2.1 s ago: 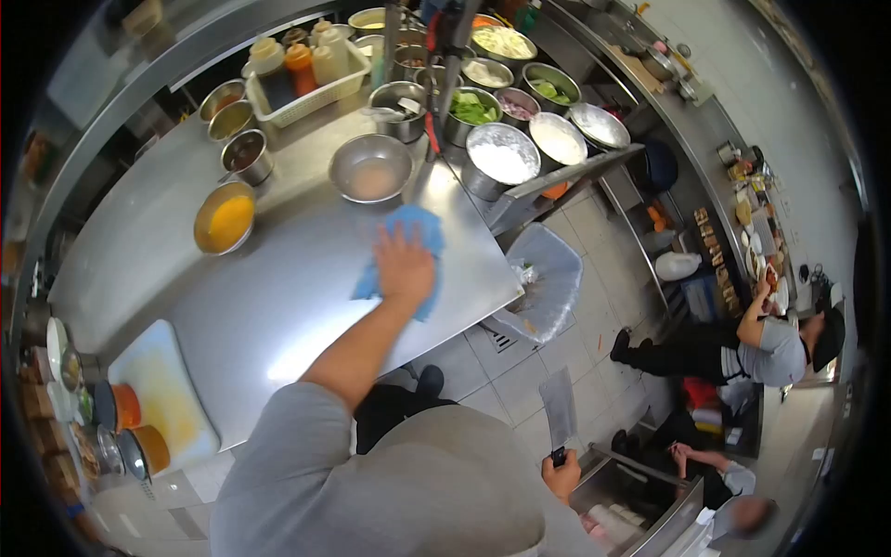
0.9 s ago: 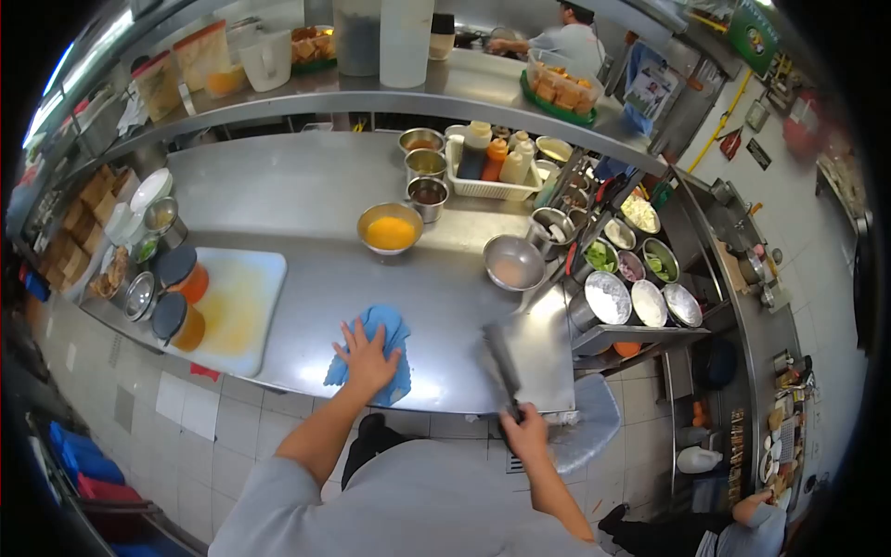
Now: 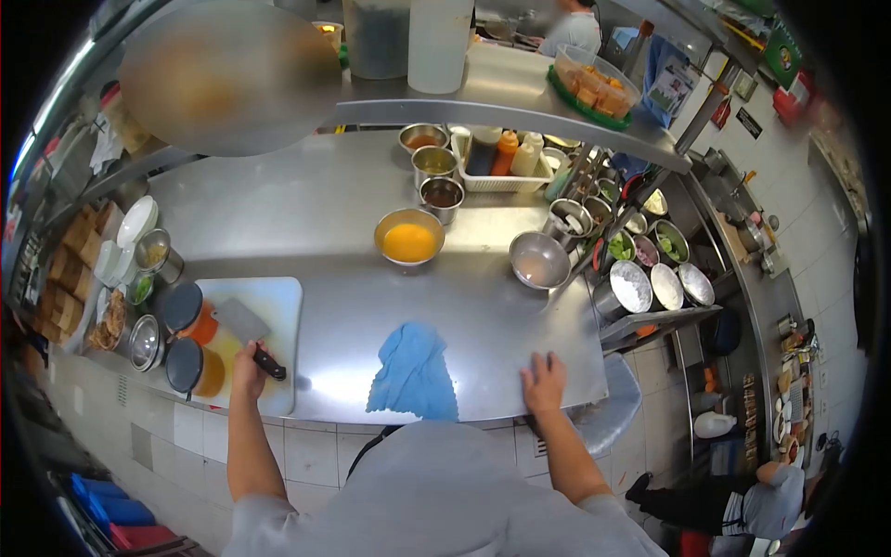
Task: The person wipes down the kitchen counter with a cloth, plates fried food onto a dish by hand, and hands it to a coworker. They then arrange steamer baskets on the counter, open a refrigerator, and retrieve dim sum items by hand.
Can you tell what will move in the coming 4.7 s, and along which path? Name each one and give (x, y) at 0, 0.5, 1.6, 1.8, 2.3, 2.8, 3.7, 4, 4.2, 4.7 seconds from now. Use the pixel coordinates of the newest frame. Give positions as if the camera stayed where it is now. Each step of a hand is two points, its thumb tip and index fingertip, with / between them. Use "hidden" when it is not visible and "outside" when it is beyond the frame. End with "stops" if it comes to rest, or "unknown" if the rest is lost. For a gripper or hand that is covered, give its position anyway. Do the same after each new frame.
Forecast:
blue cloth: (412, 373) (431, 349) (492, 237) (479, 254) (444, 300) (453, 347) (449, 348) (450, 348) (451, 348) (457, 345)
left hand: (251, 340)/(258, 341) (449, 363)/(423, 338) (481, 244)/(483, 225) (471, 262)/(468, 239) (444, 305)/(430, 278) (457, 351)/(444, 323) (461, 355)/(449, 326) stops
right hand: (523, 369)/(535, 353) (540, 363)/(549, 350) (550, 363)/(557, 351) stops

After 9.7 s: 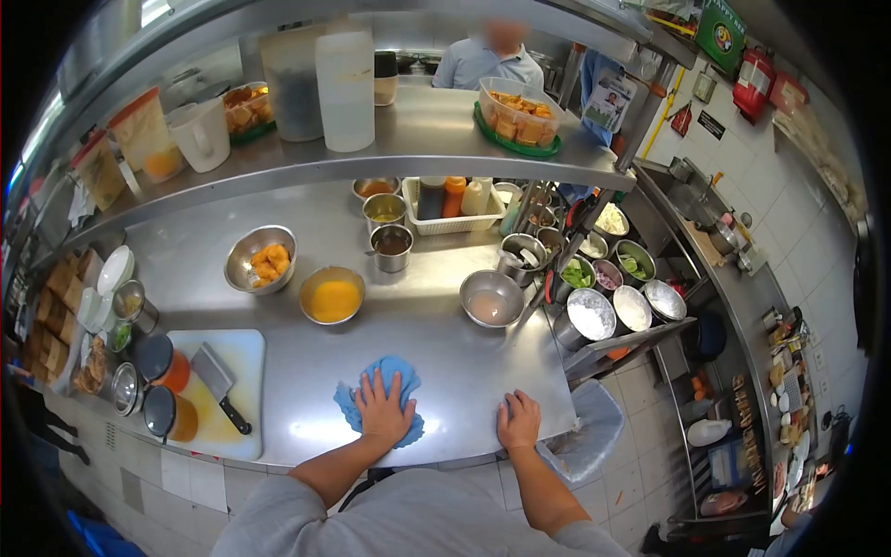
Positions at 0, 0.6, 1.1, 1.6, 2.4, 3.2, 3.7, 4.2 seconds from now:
blue cloth: hidden hidden (381, 400) (459, 405) (467, 410) stops
right hand: (502, 404)/(509, 394) (503, 404)/(510, 394) (502, 406)/(509, 395) (501, 405)/(507, 395) (502, 405)/(510, 395) (506, 407)/(512, 398) (501, 412)/(509, 399) (497, 477)/(508, 460)

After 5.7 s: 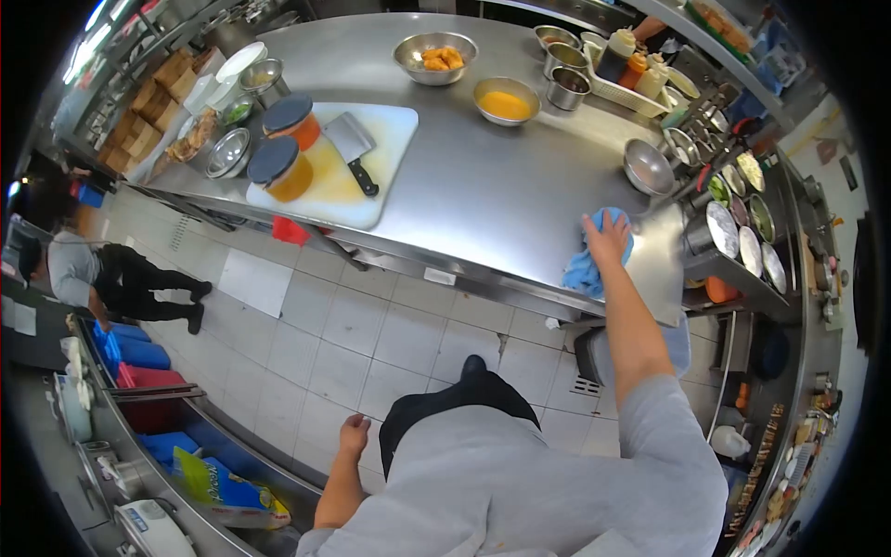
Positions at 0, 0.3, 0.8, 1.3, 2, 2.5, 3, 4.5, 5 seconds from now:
blue cloth: (600, 251) (516, 217) (554, 252) (558, 259) (553, 253) (548, 255) (547, 259) (593, 257) (593, 257)
white rectangular plate: hidden hidden hidden hidden hidden (371, 338) (420, 250) (493, 188) (493, 188)
left hand: (368, 418)/(362, 415) (410, 398)/(402, 393) (418, 319)/(418, 315) (444, 285)/(444, 284) (421, 282)/(420, 280) (346, 333)/(345, 328) (359, 252)/(366, 239) outside outside
right hand: (586, 218)/(608, 204) (476, 203)/(473, 187) (550, 247)/(550, 222) (548, 249)/(554, 227) (547, 247)/(553, 225) (545, 246)/(551, 222) (551, 245)/(562, 224) (593, 294)/(613, 303) (536, 251)/(558, 240)

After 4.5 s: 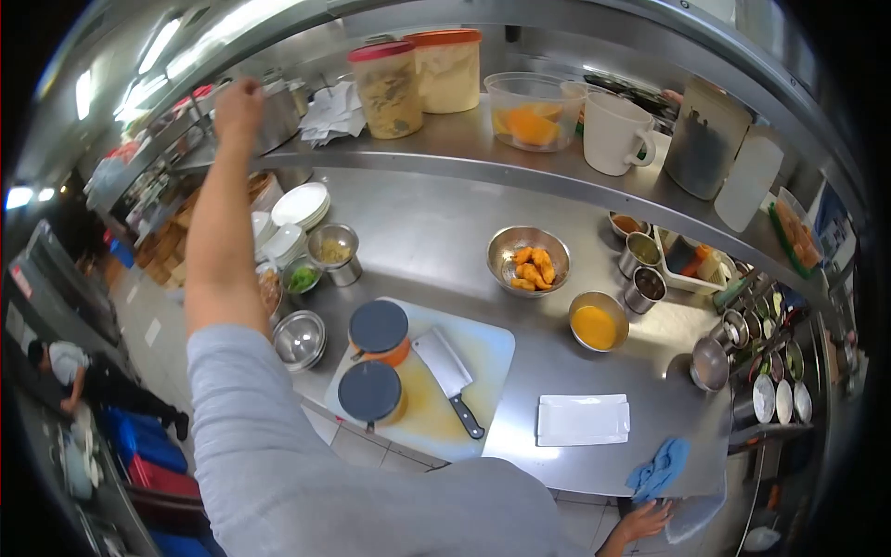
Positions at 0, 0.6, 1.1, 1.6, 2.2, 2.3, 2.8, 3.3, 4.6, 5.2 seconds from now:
white paper napkin: hidden hidden hidden (480, 255) (593, 418) (582, 417) (587, 407) (580, 410) (637, 447) (579, 456)
left hand: (261, 86)/(255, 82) (249, 85)/(241, 88) (252, 81)/(246, 81) (452, 283)/(454, 262) (555, 401)/(554, 402) (547, 388)/(560, 397) (533, 393)/(537, 401) (540, 425)/(536, 397) (539, 426)/(535, 397) (588, 444)/(598, 443)
right hand: (658, 497)/(673, 499) (624, 486)/(644, 477) (593, 478)/(604, 470) (598, 418)/(589, 400) (577, 407)/(606, 395) (535, 417)/(559, 393) (588, 410)/(596, 395) (582, 398)/(585, 399) (625, 417)/(626, 414) (594, 426)/(588, 425)

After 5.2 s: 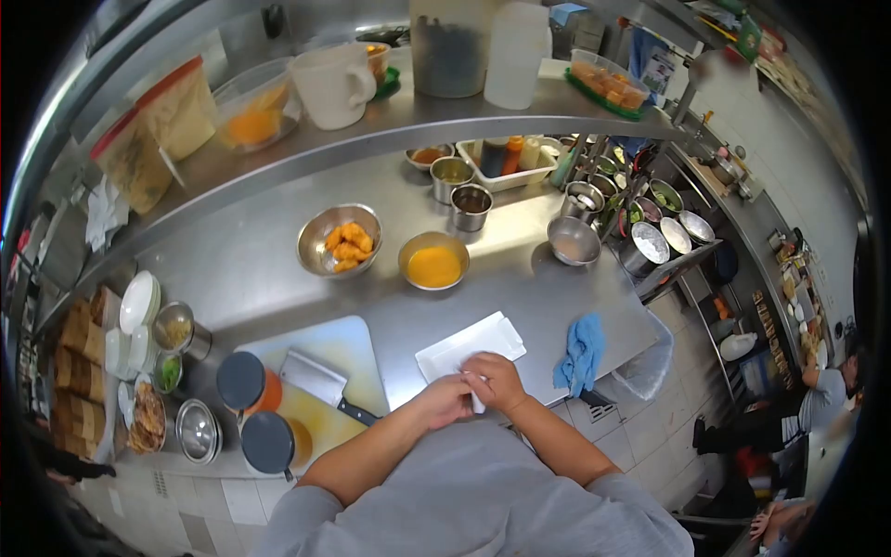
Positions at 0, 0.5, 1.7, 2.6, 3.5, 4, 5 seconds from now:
white paper napkin: (476, 397) (535, 378) stops
steel bowl of fried food: (340, 240) (340, 240) (395, 284) stops
golden fried food piece: hidden hidden (432, 278) (512, 332) stops
golden fried food piece: hidden hidden hidden (418, 290) (497, 338) stops
golden fried food piece: hidden hidden hidden hidden (403, 273) (405, 271) (486, 346)
left hand: (478, 381)/(489, 374) (360, 276)/(354, 263) (430, 282)/(419, 269) (418, 297)/(423, 268) (505, 353)/(500, 317) (409, 278)/(397, 262) (474, 333)/(477, 329)
right hand: (469, 365)/(465, 366) (536, 358)/(544, 367) stops

